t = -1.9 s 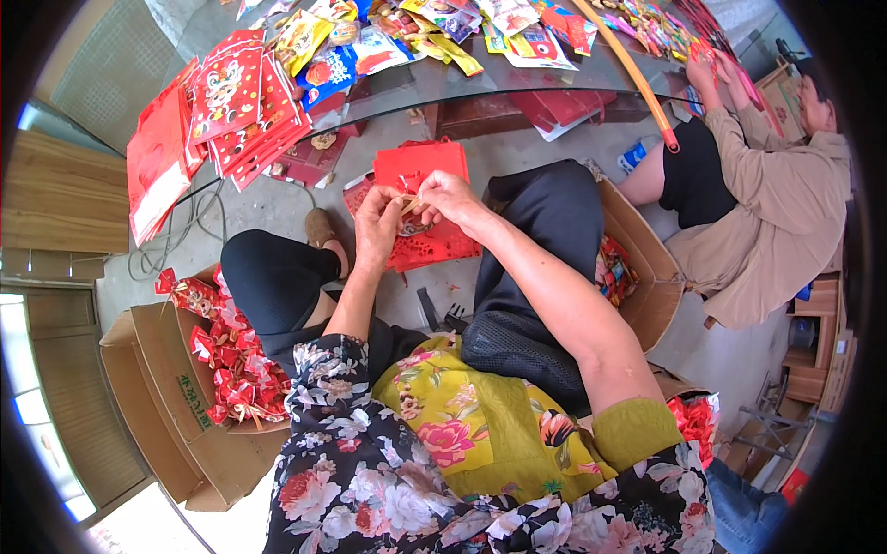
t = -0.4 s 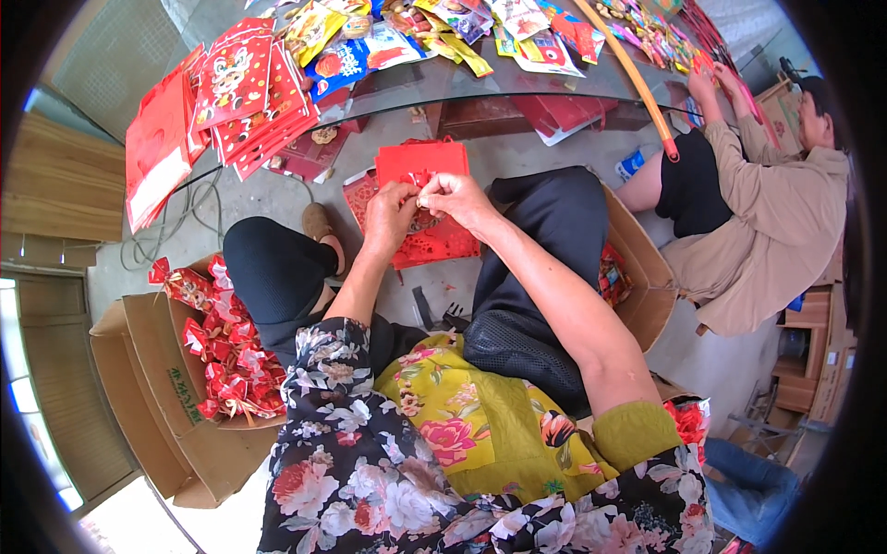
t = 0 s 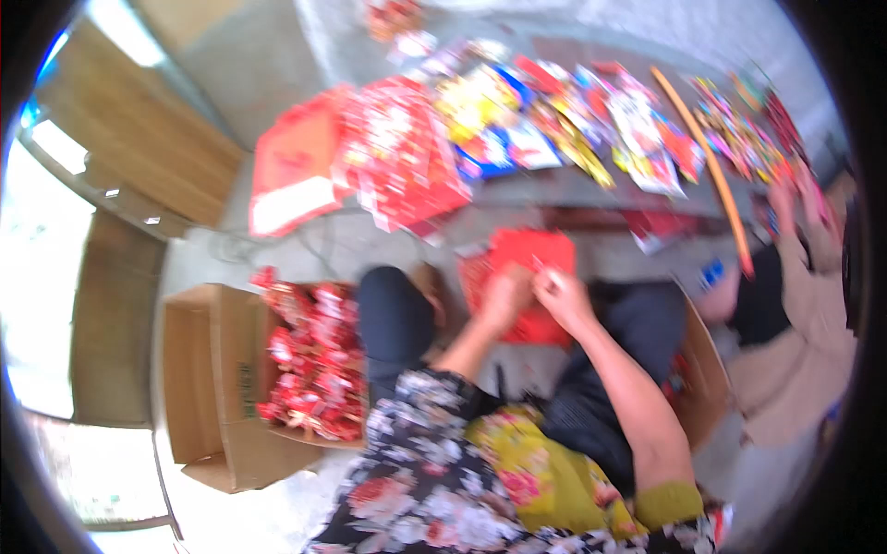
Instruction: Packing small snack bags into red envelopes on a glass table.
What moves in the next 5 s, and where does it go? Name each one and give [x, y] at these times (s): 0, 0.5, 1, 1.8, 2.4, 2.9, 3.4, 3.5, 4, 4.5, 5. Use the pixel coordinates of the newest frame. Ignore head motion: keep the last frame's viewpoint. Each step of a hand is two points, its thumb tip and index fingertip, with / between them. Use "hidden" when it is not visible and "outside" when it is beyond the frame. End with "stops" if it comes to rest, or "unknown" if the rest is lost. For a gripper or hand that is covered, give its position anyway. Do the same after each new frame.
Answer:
right hand: [536, 284]/[544, 288] [546, 277]/[547, 277] [540, 284]/[543, 283] [549, 291]/[552, 288] [542, 293]/[543, 297] [545, 292]/[550, 292] [543, 298]/[546, 301] [544, 299]/[546, 301] [540, 317]/[544, 317] [543, 286]/[547, 284] [544, 288]/[548, 288]

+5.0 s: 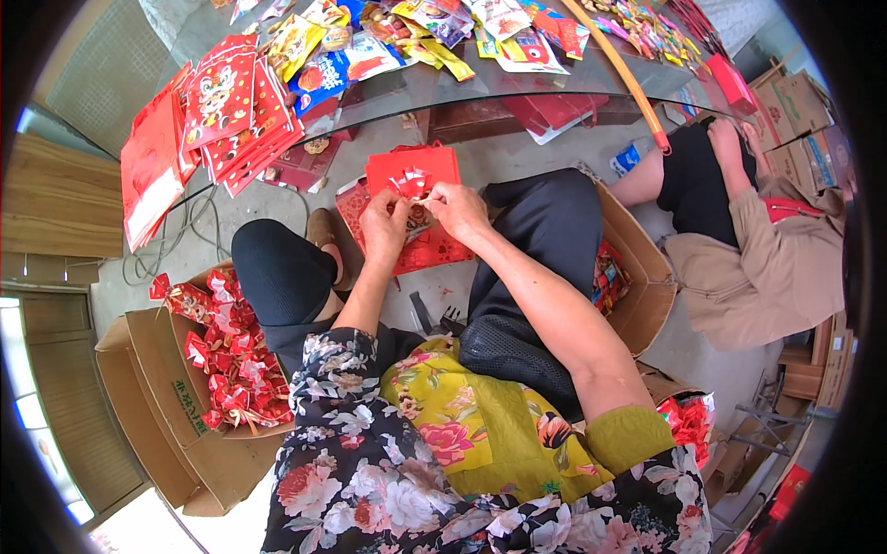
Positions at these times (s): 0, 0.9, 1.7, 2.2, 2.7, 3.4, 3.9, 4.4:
filled red gift bag with gold ribbon: [414, 208] [415, 216] [173, 255] [138, 333] [189, 320] [200, 312] [200, 300] [180, 308]
left hand: [406, 200]/[400, 204] [408, 217]/[400, 202] [155, 276]/[145, 268] [126, 340]/[124, 338] [174, 303]/[172, 302] [187, 299]/[185, 296] [191, 304]/[188, 300] [156, 305]/[158, 300]
right hand: [427, 203]/[432, 202] [426, 192]/[427, 194] [459, 154]/[450, 159] [442, 162]/[436, 167] [438, 170]/[433, 176] [430, 176]/[425, 185] [429, 180]/[424, 189] [426, 183]/[420, 193]

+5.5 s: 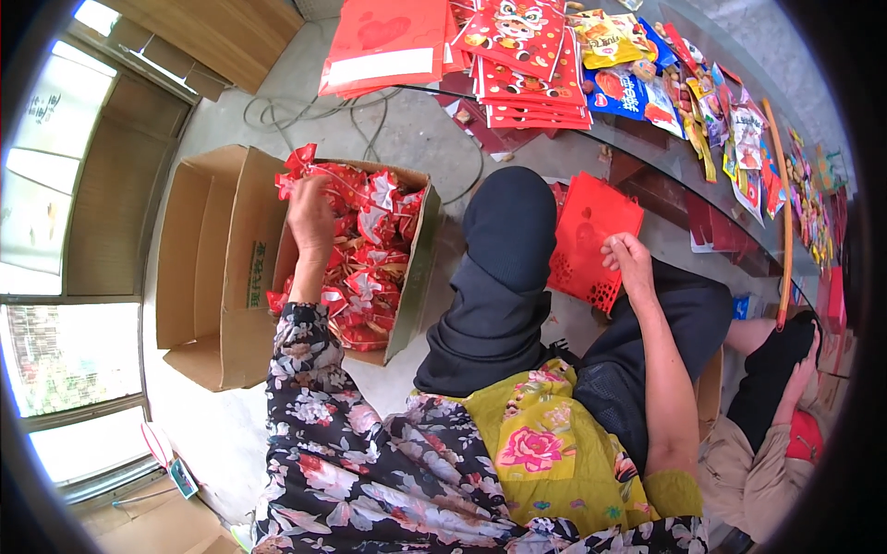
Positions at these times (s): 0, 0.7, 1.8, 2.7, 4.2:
red cartoon-print drawstring bag: [513, 28] [513, 28] [513, 27] [611, 143] [595, 258]
left hand: [320, 194]/[326, 177] [362, 195]/[364, 191] [483, 72]/[481, 58] [591, 217]/[611, 211] [595, 260]/[601, 251]
right hand: [613, 239]/[605, 245] [606, 239]/[600, 246] [596, 245]/[595, 248] [671, 216]/[631, 199] [631, 235]/[630, 219]

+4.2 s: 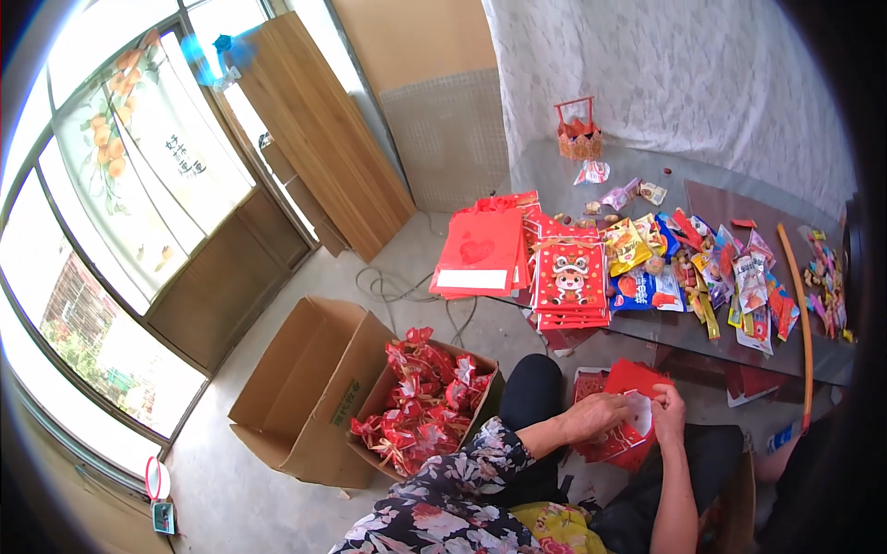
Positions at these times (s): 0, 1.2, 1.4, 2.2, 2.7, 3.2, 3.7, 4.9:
left hand: [615, 423]/[621, 415] [617, 440]/[618, 433] [616, 444]/[619, 437] stops
right hand: [655, 403]/[655, 390] [629, 422]/[620, 421] [624, 428]/[615, 422] [630, 427]/[619, 420] [627, 426]/[619, 420] [628, 425]/[616, 419] [633, 408]/[627, 410] [627, 411]/[624, 409]

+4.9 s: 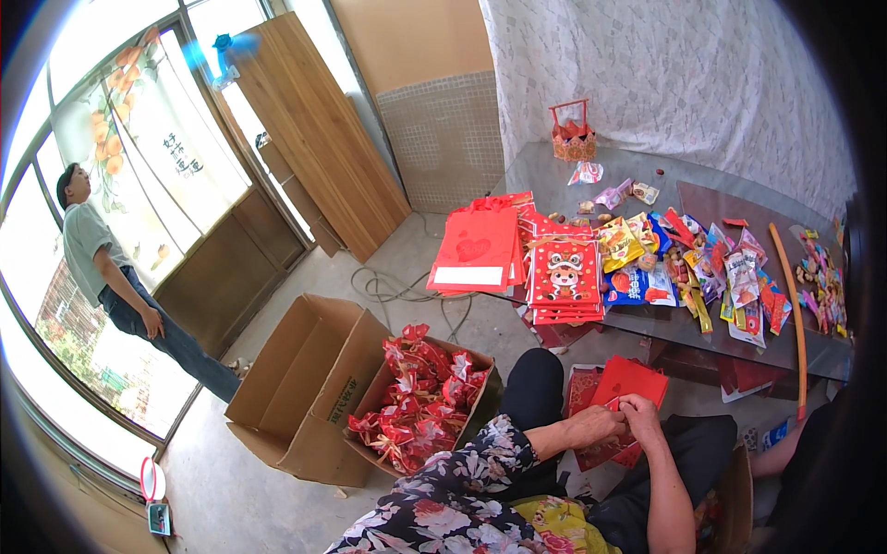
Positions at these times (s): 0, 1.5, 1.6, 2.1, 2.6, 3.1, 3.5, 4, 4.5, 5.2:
red cartoon-print drawstring bag: [607, 432] [623, 429] [622, 429] [624, 420] [615, 450] [614, 451] [631, 430] [631, 430] [625, 442] [623, 401]
blue, red and white snack packet: hidden [738, 271] [739, 272] [729, 235] [630, 391] [635, 399] [639, 385] [641, 382] [641, 389] [676, 378]
left hand: [611, 440]/[612, 432] [619, 434]/[627, 425] [618, 431]/[624, 423] [626, 418]/[629, 410] [613, 353]/[641, 385] [626, 402]/[634, 399] [625, 398]/[637, 384] [627, 396]/[633, 391] [623, 410]/[629, 398] [612, 416]/[619, 411]
right hand: [623, 405]/[620, 403] [708, 304]/[712, 283] [708, 298]/[711, 278] [732, 254]/[734, 226] [629, 449]/[621, 430] [628, 439]/[623, 427] [657, 406]/[660, 404] [652, 402]/[655, 404] [650, 405]/[663, 389] [669, 398]/[672, 386]

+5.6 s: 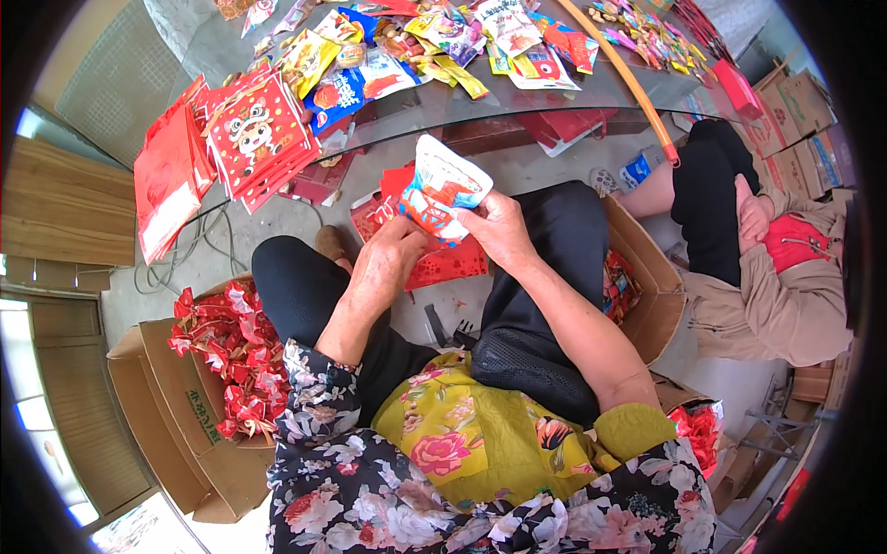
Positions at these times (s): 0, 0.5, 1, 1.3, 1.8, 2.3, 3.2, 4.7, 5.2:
red cartoon-print drawstring bag: [409, 231] [395, 231] [395, 232] [394, 232] [393, 233] [370, 239] [407, 229] [407, 223] [423, 216]
blue, red and white snack packet: [443, 190] [434, 200] [430, 202] [433, 202] [436, 202] [428, 221] [419, 203] [427, 215] [430, 209]
right hand: [454, 211]/[453, 195] [444, 227]/[446, 207] [450, 208]/[459, 197] [457, 213]/[463, 207] [459, 207]/[454, 210] [441, 245]/[448, 243] [448, 225]/[444, 214] [436, 240]/[432, 219] [454, 218]/[442, 204]

